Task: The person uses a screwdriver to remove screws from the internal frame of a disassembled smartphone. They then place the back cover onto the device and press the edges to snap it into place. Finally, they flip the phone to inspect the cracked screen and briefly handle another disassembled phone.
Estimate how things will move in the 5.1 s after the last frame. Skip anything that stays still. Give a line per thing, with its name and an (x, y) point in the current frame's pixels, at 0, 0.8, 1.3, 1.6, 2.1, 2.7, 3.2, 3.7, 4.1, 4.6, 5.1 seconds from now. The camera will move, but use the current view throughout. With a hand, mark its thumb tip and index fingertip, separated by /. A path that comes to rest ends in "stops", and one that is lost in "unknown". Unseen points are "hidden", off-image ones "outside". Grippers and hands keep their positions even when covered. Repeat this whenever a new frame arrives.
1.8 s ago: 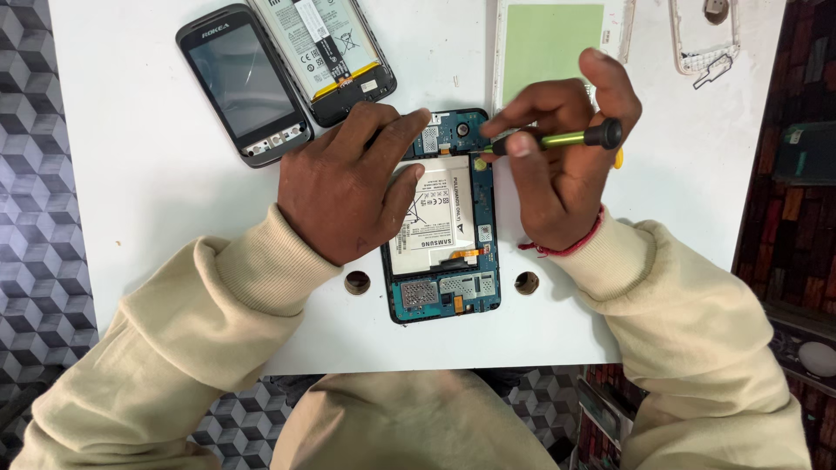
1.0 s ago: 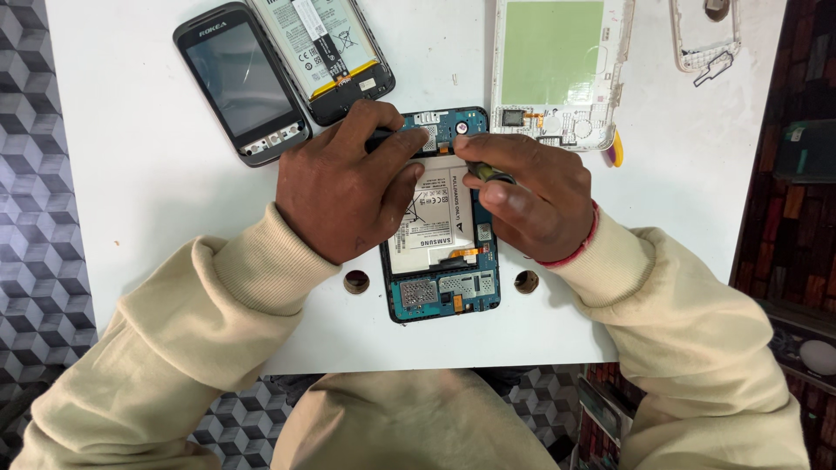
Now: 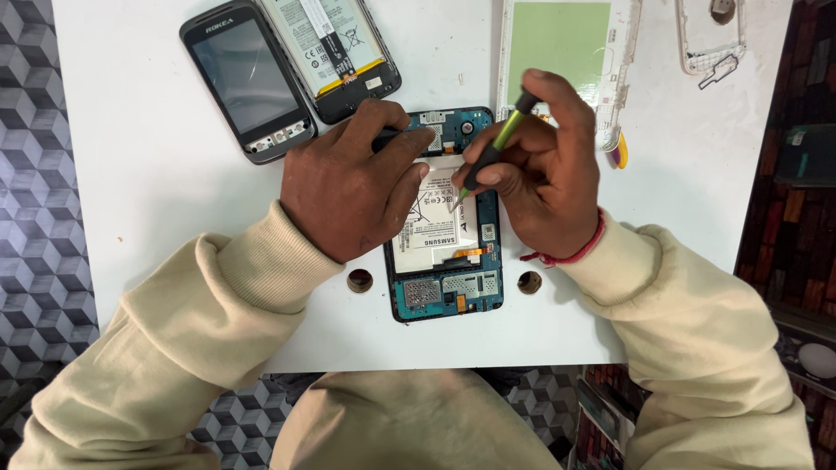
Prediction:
green and black precision screwdriver: (496, 146) (527, 153) (574, 144) (574, 92) (570, 85) (548, 117) (551, 108) (530, 113) (534, 117) (539, 153) (527, 134)
left hand: (417, 168)/(422, 138) (388, 148)/(403, 137) (389, 170)/(423, 115) (379, 162)/(419, 118) (456, 211)/(452, 139) (458, 204)/(452, 136) (461, 199)/(458, 136) (460, 203)/(456, 135) (460, 202)/(457, 135) (456, 208)/(455, 131) (453, 206)/(453, 135)
right hand: (491, 176)/(535, 88) (499, 164)/(580, 116) (550, 142)/(629, 148) (563, 110)/(651, 50) (557, 107)/(635, 43) (526, 131)/(591, 96) (532, 119)/(596, 80) (512, 126)/(573, 94) (511, 127)/(570, 94) (518, 155)/(565, 162) (492, 145)/(564, 117)

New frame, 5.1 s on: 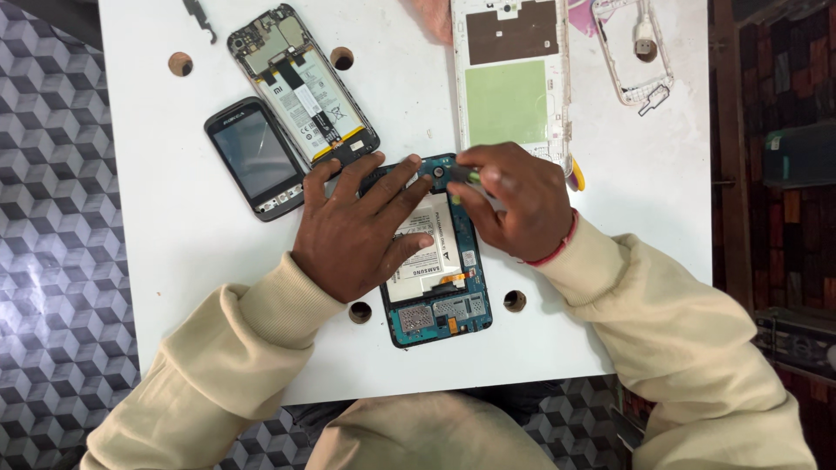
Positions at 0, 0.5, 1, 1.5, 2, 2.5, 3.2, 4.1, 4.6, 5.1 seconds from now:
green and black precision screwdriver: (470, 176) (501, 117) (509, 134) (452, 209) (497, 166) (481, 164) (481, 160) (480, 164) (478, 168) (476, 170)
left hand: (428, 242)/(422, 183) (432, 241)/(425, 183) (431, 240)/(424, 182) (424, 244)/(420, 185) (420, 238)/(414, 188) (378, 204)/(392, 196) stops
right hand: (453, 187)/(483, 162) (476, 148)/(548, 74) (488, 151)/(552, 93) (425, 223)/(424, 197) (478, 182)/(533, 125) (468, 190)/(506, 116) (466, 179)/(511, 106) (468, 184)/(511, 114) (466, 187)/(507, 116) (463, 190)/(505, 117)

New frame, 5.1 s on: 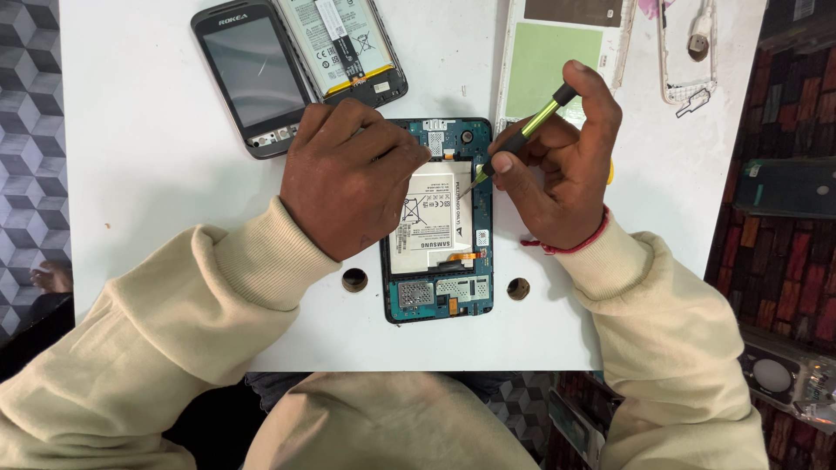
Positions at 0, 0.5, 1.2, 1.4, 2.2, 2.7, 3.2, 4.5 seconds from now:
green and black precision screwdriver: (520, 138) (518, 138) (516, 144) (515, 145) (508, 149) (506, 150) (503, 154) (501, 160)
right hand: (498, 159)/(570, 83) (497, 158)/(568, 84) (496, 161)/(566, 87) (494, 161)/(565, 88) (487, 171)/(551, 90) (486, 173)/(547, 92) (484, 176)/(541, 93) (485, 179)/(534, 96)

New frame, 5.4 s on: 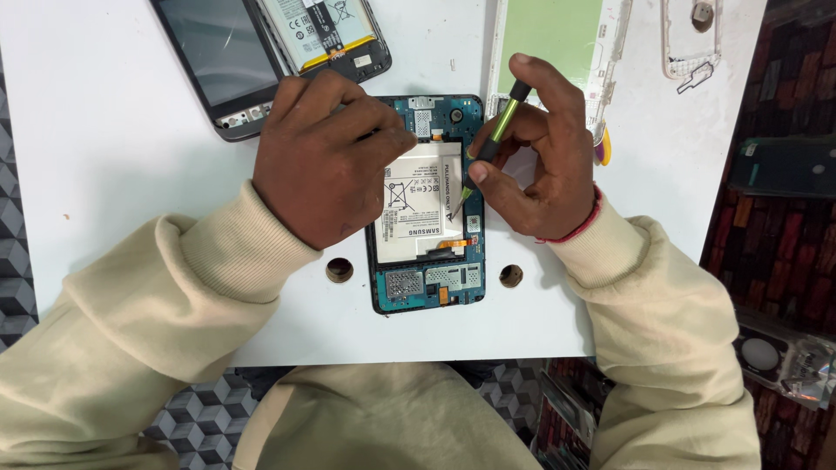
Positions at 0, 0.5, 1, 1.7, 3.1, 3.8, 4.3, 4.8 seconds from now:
green and black precision screwdriver: (491, 145) (491, 145) (489, 154) (488, 152) (507, 140) (535, 119) (534, 115) (552, 115)
left hand: (382, 143)/(402, 142) (378, 145)/(401, 143) (376, 145)/(402, 144) (379, 143)/(401, 143) (377, 150)/(400, 148) (366, 163)/(409, 141) (375, 165)/(418, 144) (418, 182)/(433, 155)
right hand: (476, 163)/(526, 71) (476, 161)/(524, 69) (476, 174)/(516, 82) (472, 178)/(510, 89) (479, 158)/(550, 82) (513, 126)/(590, 56) (506, 124)/(584, 60) (519, 122)/(618, 65)

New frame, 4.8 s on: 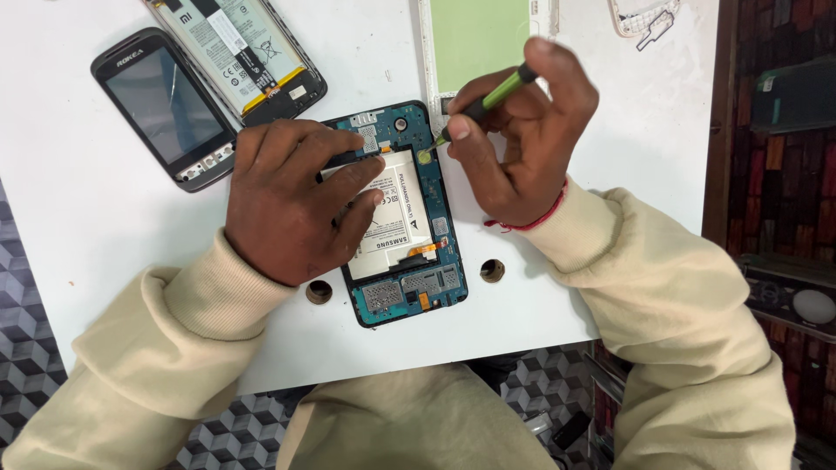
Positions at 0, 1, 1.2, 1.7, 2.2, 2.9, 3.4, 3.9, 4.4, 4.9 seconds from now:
green and black precision screwdriver: (481, 107) (463, 112) (454, 120) (443, 135) (438, 137) (451, 124) (469, 101) (469, 84) (464, 81) (485, 135)
left hand: (373, 194)/(378, 166) (371, 193)/(374, 164) (372, 190)/(377, 164) (369, 190)/(374, 165) (372, 185)/(371, 167) (369, 190)/(368, 169) (369, 187)/(368, 169) (368, 190)/(370, 169) (444, 318)/(449, 246) (451, 307)/(440, 202)
right hand: (457, 118)/(528, 46) (441, 127)/(490, 54) (434, 132)/(471, 66) (421, 147)/(436, 100) (424, 147)/(442, 94) (431, 146)/(489, 71) (444, 119)/(512, 46) (441, 108)/(518, 30) (435, 114)/(510, 35) (467, 163)/(509, 73)

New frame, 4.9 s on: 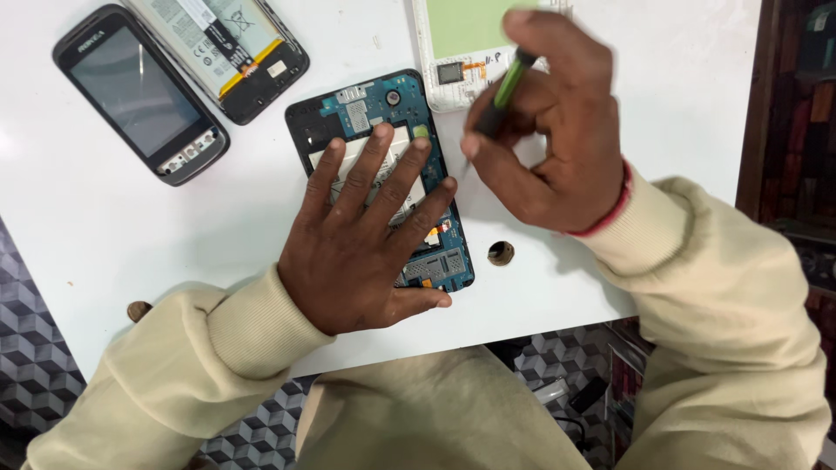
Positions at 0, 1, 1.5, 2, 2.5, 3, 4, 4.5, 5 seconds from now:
green and black precision screwdriver: (499, 104) (483, 142) (485, 143) (485, 144) (484, 146) stops
right hand: (477, 137)/(530, 27) (466, 180)/(496, 76) (464, 181)/(496, 79) (464, 184)/(498, 78) (465, 186)/(496, 84) (467, 189)/(498, 86) (466, 190)/(496, 78) (465, 194)/(497, 82) (467, 191)/(496, 75)

